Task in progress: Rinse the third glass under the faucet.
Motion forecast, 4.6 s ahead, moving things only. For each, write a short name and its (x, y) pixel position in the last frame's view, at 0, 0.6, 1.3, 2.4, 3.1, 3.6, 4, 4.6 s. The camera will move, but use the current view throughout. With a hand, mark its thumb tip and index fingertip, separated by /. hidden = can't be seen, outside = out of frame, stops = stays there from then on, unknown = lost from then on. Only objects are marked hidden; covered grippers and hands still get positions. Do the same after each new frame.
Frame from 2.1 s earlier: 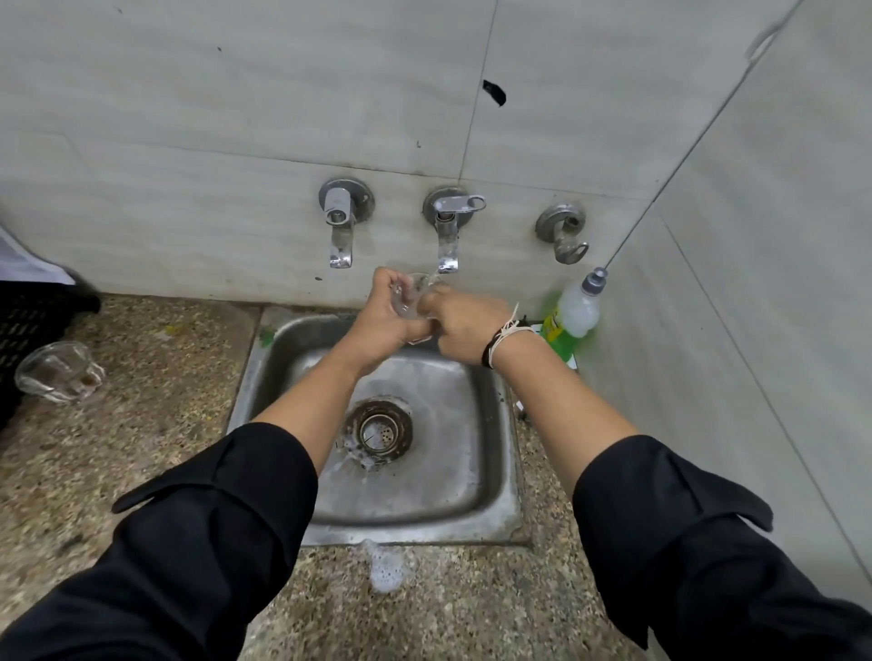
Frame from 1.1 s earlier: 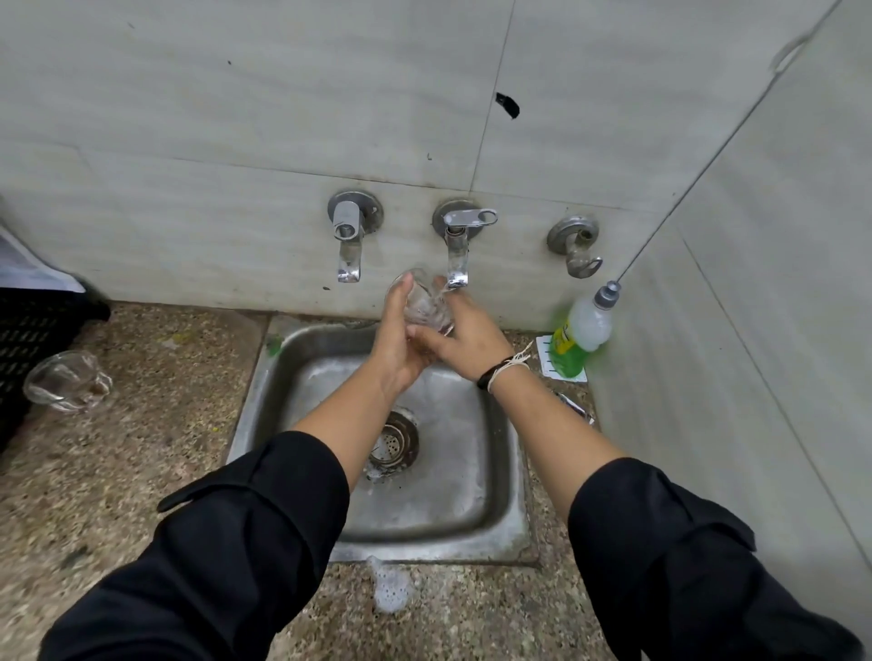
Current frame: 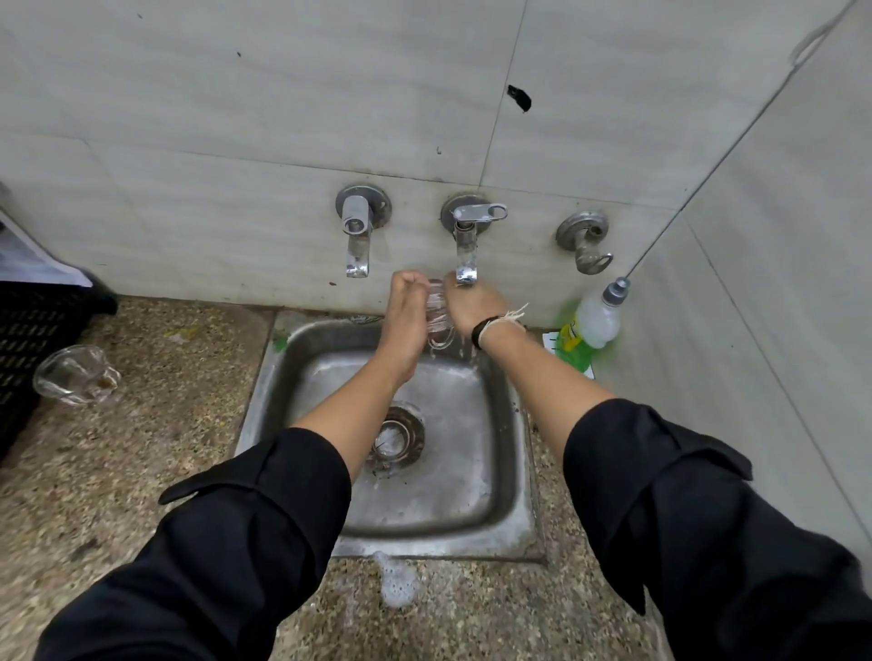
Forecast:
clear glass cup: (437, 312) (454, 329) (452, 316) (444, 315) (453, 346) (437, 299) (425, 302) (425, 315)
left hand: (419, 285)/(427, 285) (445, 299)/(458, 292) (440, 292)/(447, 300) (438, 276)/(463, 304) (455, 306)/(464, 315) (429, 283)/(441, 288) (425, 307)/(436, 292) (423, 315)/(419, 297)
right hand: (447, 273)/(446, 302) (471, 294)/(458, 323) (442, 332)/(460, 307) (454, 355)/(446, 305) (426, 334)/(431, 335) (416, 305)/(437, 306) (411, 326)/(424, 297) (431, 311)/(423, 308)

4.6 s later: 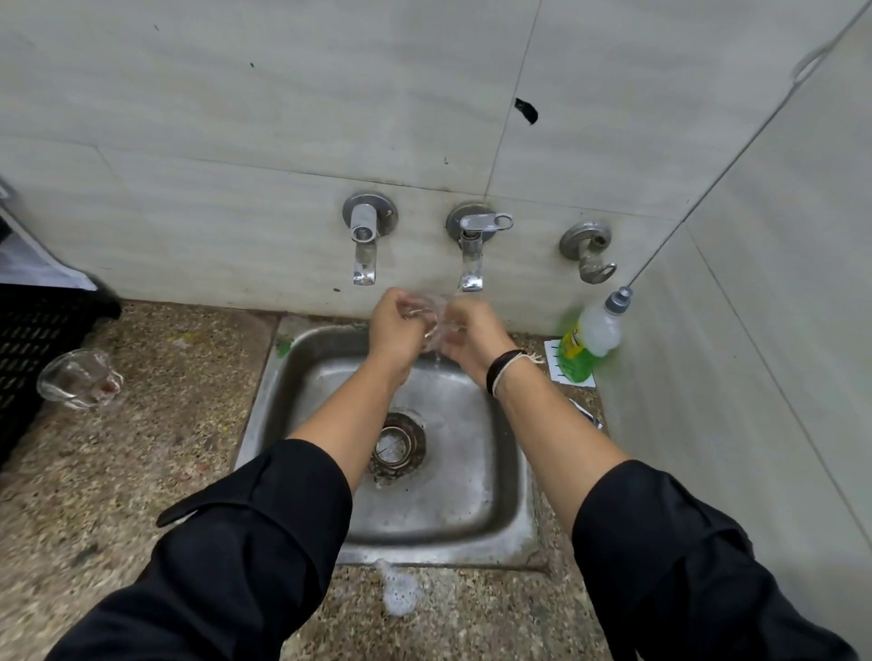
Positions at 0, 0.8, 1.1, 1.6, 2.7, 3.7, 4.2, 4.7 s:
clear glass cup: (429, 322) (437, 322) (440, 320) (450, 306) (451, 306) (440, 308) (440, 358) (431, 366)
left hand: (427, 322)/(424, 303) (425, 285)/(445, 301) (424, 288)/(448, 301) (432, 289)/(460, 304) (437, 281)/(462, 290) (426, 285)/(450, 285) (421, 333)/(445, 336) (422, 354)/(438, 351)
right hand: (436, 318)/(427, 315) (435, 374)/(423, 336) (450, 365)/(434, 321) (448, 352)/(433, 321) (465, 349)/(451, 328) (470, 272)/(474, 276) (451, 335)/(437, 356) (440, 340)/(446, 357)

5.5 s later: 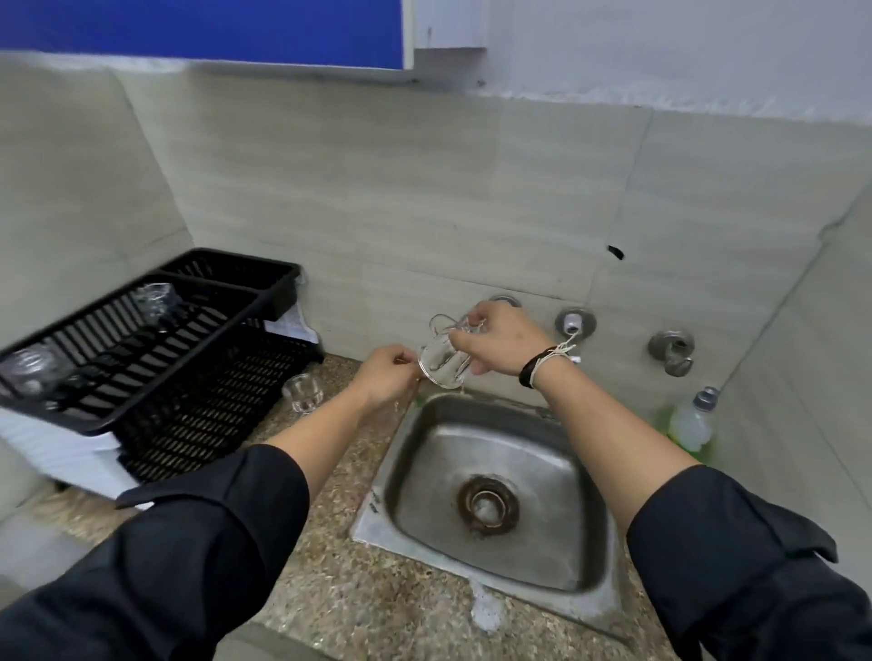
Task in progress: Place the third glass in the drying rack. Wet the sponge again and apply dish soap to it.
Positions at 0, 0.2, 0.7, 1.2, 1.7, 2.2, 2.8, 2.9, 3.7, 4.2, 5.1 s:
clear glass cup: (446, 357) (370, 346) (121, 328) (85, 394) (100, 397) (100, 397) hidden hidden hidden hidden hidden
dark scouring sponge: (645, 514) (645, 514) (645, 514) (645, 514) (645, 514) (645, 514) (642, 501) (650, 506) (593, 431) (561, 404) (546, 399)
chrome faucet handle: (574, 324) (574, 324) (574, 324) (574, 324) (574, 324) (574, 324) (574, 324) (574, 324) (573, 327) (590, 320) (591, 319)
left hand: (425, 368)/(423, 372) (349, 355)/(351, 360) (99, 332)/(103, 333) (29, 334)/(33, 333) (85, 309)/(89, 306) (305, 320)/(305, 318) (567, 429)/(573, 428) (573, 437)/(579, 436) (566, 331)/(576, 319) (605, 316)/(587, 319) (604, 315)/(584, 314)
right hand: (454, 333)/(466, 329) (378, 323)/(391, 318) (119, 309)/(160, 310) (62, 389)/(107, 371) (95, 342)/(138, 324) (352, 334)/(371, 331) (644, 500)/(639, 489) (658, 509)/(653, 494) (591, 435)/(603, 434) (564, 409)/(579, 409) (549, 402)/(556, 391)

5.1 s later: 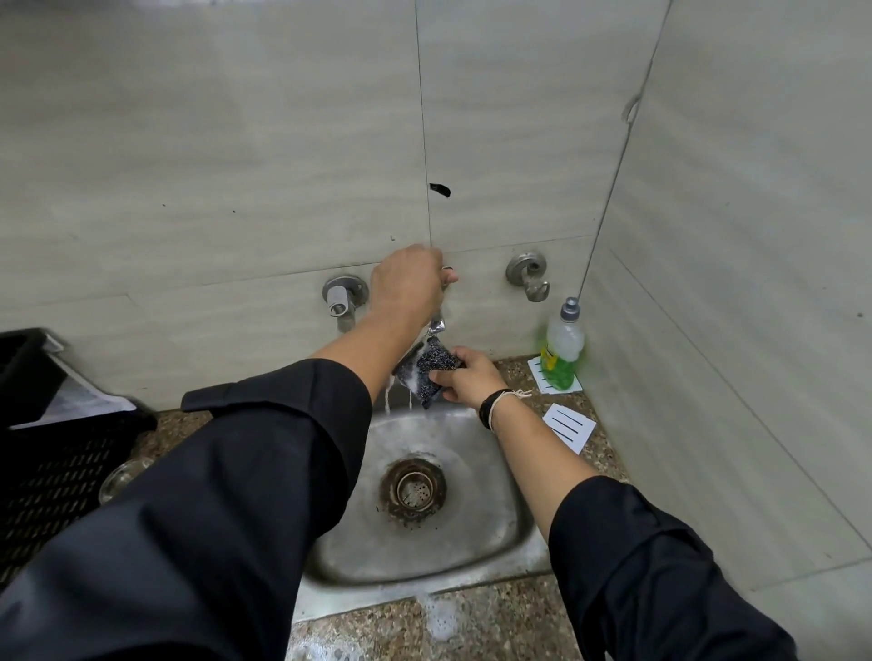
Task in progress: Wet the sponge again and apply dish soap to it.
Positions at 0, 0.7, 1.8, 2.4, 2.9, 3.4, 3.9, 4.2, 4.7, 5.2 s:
dark scouring sponge: (426, 371) (427, 364) (426, 361) (414, 365) (415, 361) (427, 350) (414, 369) (419, 369) (466, 381) (465, 380)
chrome faucet handle: (441, 270) (442, 270) (443, 270) (444, 270) (444, 270) (444, 271) (445, 270) (445, 271) (432, 284) (423, 286)
left hand: (450, 266)/(430, 271) (451, 264)/(431, 269) (450, 263)/(431, 267) (448, 263)/(431, 265) (446, 263)/(431, 265) (447, 264)/(431, 265) (448, 264)/(432, 265) (448, 264)/(433, 264) (425, 310)/(431, 303) (440, 372)/(450, 394)
right hand: (428, 378)/(432, 362) (432, 368)/(434, 346) (427, 362)/(432, 361) (412, 353)/(426, 363) (421, 341)/(422, 343) (440, 347)/(443, 341) (412, 352)/(425, 340) (416, 349)/(432, 338) (481, 377)/(484, 372) (479, 378)/(490, 374)

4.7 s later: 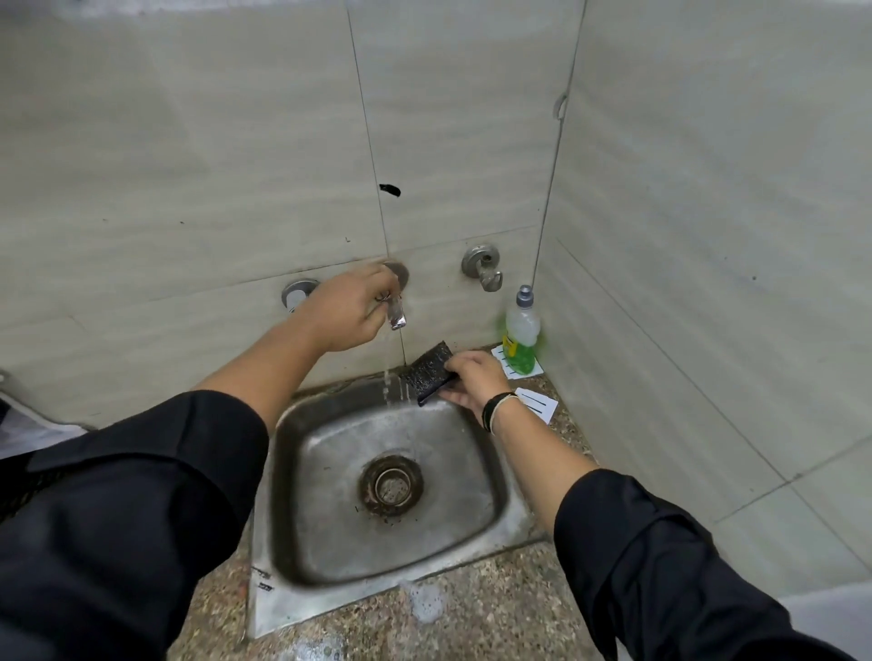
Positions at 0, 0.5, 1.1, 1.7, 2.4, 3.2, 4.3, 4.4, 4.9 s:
dark scouring sponge: (429, 372) (428, 369) (414, 392) (413, 413) (378, 455) (405, 440) (408, 426) (405, 430) (345, 474)
green dish soap bottle: (520, 333) (520, 333) (522, 326) (512, 351) (472, 396) (502, 371) (521, 324) (517, 324) (517, 331)
left hand: (385, 307)/(390, 300) (404, 366)/(417, 387) (392, 386)/(402, 386) (388, 398)/(400, 404) (324, 430)/(370, 434) (352, 411)/(398, 420) (358, 412)/(400, 416) (357, 417)/(398, 420) (297, 460)/(345, 455)
right hand: (445, 368)/(448, 363) (442, 369)/(454, 364) (507, 348)/(539, 352) (500, 373)/(518, 348) (483, 418)/(463, 382) (518, 387)/(487, 358) (505, 338)/(525, 334) (502, 338)/(525, 333) (364, 484)/(358, 466)

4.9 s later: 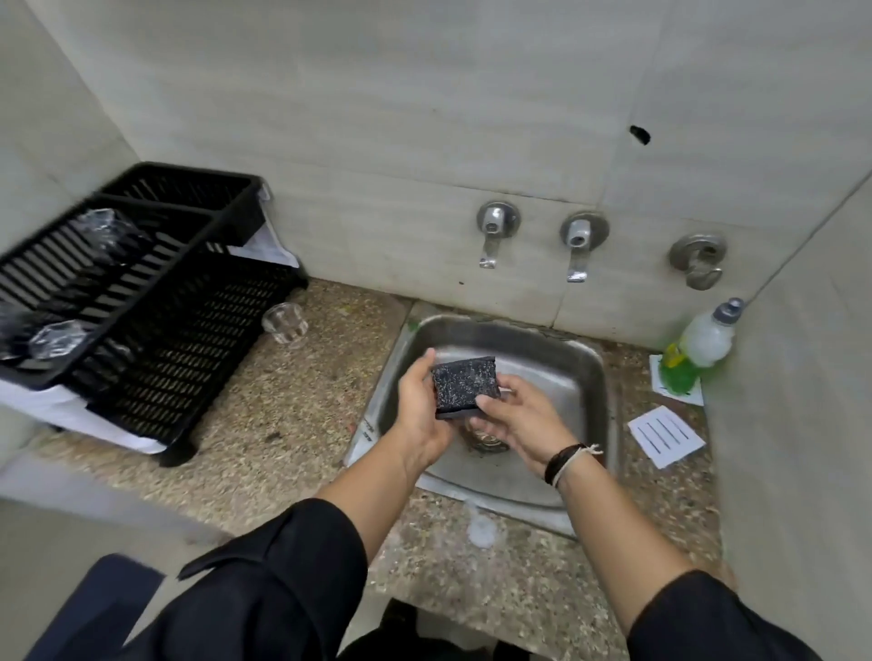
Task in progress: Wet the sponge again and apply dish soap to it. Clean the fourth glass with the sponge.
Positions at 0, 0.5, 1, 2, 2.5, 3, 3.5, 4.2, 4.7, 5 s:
clear glass cup: (285, 323) (285, 323) (284, 323) (458, 332) (478, 355) (476, 337) (479, 336) (475, 327) (491, 329) (495, 318)
dark scouring sponge: (466, 386) (360, 374) (380, 369) (523, 409) (523, 373) (488, 360) (483, 352) (499, 328) stops
left hand: (436, 352)/(472, 371) (296, 354)/(281, 351) (301, 341)/(310, 335) (438, 359)/(432, 350) (457, 353)/(437, 368) (461, 340)/(441, 360) (469, 344)/(459, 365) (472, 338)/(456, 358) (480, 336)/(460, 350) (486, 329)/(467, 343)
right hand: (479, 402)/(479, 385) (366, 393)/(370, 376) (389, 388)/(395, 371) (520, 434)/(552, 419) (527, 394)/(549, 367) (477, 365)/(487, 346) (479, 347)/(477, 343) (485, 337)/(487, 337) (484, 338)/(480, 329) (507, 333)/(496, 326)

